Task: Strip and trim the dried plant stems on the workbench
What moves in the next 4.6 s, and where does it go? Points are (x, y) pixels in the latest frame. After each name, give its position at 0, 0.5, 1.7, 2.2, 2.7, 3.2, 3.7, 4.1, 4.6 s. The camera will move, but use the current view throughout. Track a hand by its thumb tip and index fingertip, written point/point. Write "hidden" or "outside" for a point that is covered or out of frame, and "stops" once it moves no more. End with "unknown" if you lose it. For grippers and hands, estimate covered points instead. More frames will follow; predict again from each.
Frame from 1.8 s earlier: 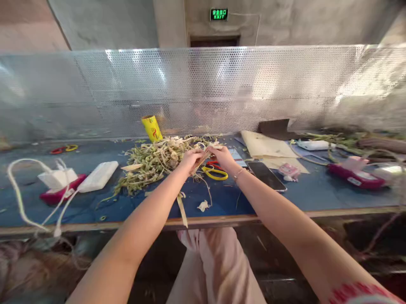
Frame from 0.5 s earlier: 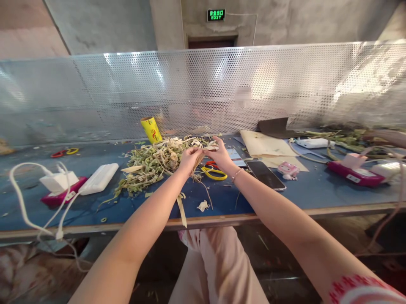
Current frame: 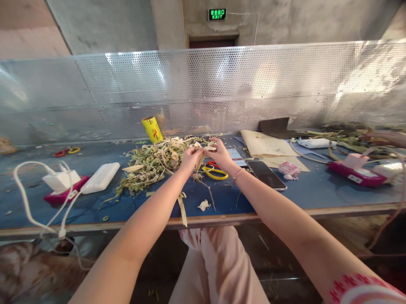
pale dried plant stem with leaves: (204, 150) (204, 151) (201, 153) (202, 151) (204, 155) (208, 147) (207, 145) (191, 143) (190, 141)
left hand: (204, 149)/(203, 152) (202, 147)/(201, 153) (200, 146)/(198, 153) (203, 147)/(200, 150) (199, 148)/(198, 150) (209, 151)/(207, 150) (209, 150)/(207, 151) (196, 145)/(194, 148) (195, 144)/(194, 147)
right hand: (203, 152)/(208, 140) (203, 152)/(209, 135) (202, 152)/(208, 137) (202, 154)/(205, 152) (206, 152)/(206, 153) (209, 148)/(212, 148) (208, 150)/(209, 150) (203, 173)/(206, 172) (204, 166)/(202, 168)

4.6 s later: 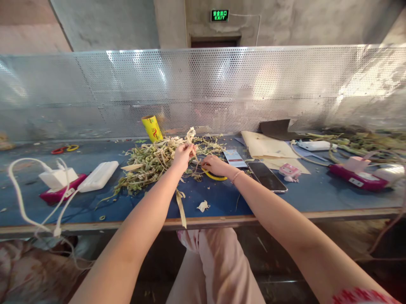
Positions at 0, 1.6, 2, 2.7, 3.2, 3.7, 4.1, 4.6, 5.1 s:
pale dried plant stem with leaves: (190, 140) (195, 140) (202, 143) (206, 148) (207, 149) (206, 150) (204, 144) stops
left hand: (195, 143)/(194, 147) (194, 143)/(196, 147) (201, 148)/(200, 151) (207, 154)/(207, 157) (208, 154)/(206, 154) (206, 151)/(205, 155) (200, 146)/(199, 149) (201, 148)/(199, 150) (202, 151)/(200, 150)
right hand: (204, 165)/(202, 168) (208, 153)/(206, 157) (206, 153)/(203, 155) (208, 150)/(203, 148) (211, 154)/(205, 143) (212, 158)/(203, 143) (208, 151)/(204, 148) (209, 152)/(207, 153) (210, 149)/(206, 147)

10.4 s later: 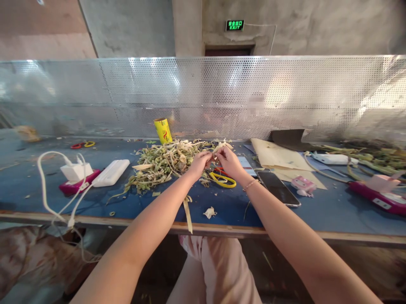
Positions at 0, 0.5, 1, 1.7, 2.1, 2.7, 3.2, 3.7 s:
left hand: (215, 153)/(213, 159) (219, 158)/(215, 160) (219, 160)/(214, 155) (217, 164)/(218, 158) (216, 156)/(218, 154) (213, 148)/(212, 153) stops
right hand: (217, 154)/(218, 156) (220, 154)/(218, 154) (221, 154)/(217, 152) (217, 158)/(210, 154) (216, 157)/(209, 149) (216, 155)/(219, 161) (212, 156)/(213, 155) (213, 157)/(215, 160)

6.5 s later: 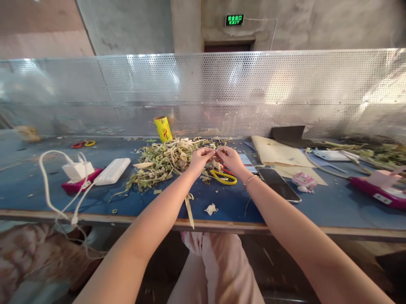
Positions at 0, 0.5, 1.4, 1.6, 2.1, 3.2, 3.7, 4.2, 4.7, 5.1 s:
left hand: (216, 152)/(213, 152) (212, 151)/(207, 153) (215, 152)/(216, 154) (218, 156)/(216, 157) (209, 151)/(209, 152) (210, 154)/(210, 155) (213, 155)/(212, 157) (218, 155)/(214, 157) (215, 161)/(215, 155) (219, 158)/(216, 156)
right hand: (216, 152)/(217, 154) (214, 154)/(213, 154) (219, 151)/(216, 153) (218, 152)/(215, 153) (217, 153)/(213, 149) (212, 157)/(212, 158) (212, 159)/(214, 158) (216, 159)/(214, 161) (216, 158)/(218, 160) (215, 155)/(219, 156)

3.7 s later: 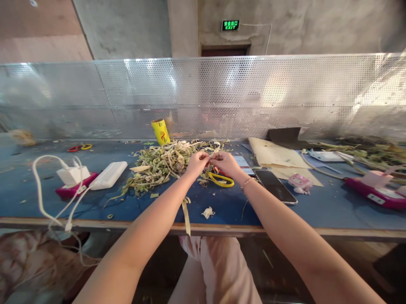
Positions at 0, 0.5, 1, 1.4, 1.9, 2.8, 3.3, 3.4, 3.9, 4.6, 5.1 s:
right hand: (209, 162)/(212, 160) (213, 162)/(212, 163) (214, 160)/(216, 162) (212, 158)/(216, 158) (216, 156)/(219, 157) (213, 157)/(215, 158) (212, 156)/(214, 156) (212, 156)/(213, 156) (212, 155)/(215, 159) (211, 163)/(214, 166) (213, 168)/(216, 171)

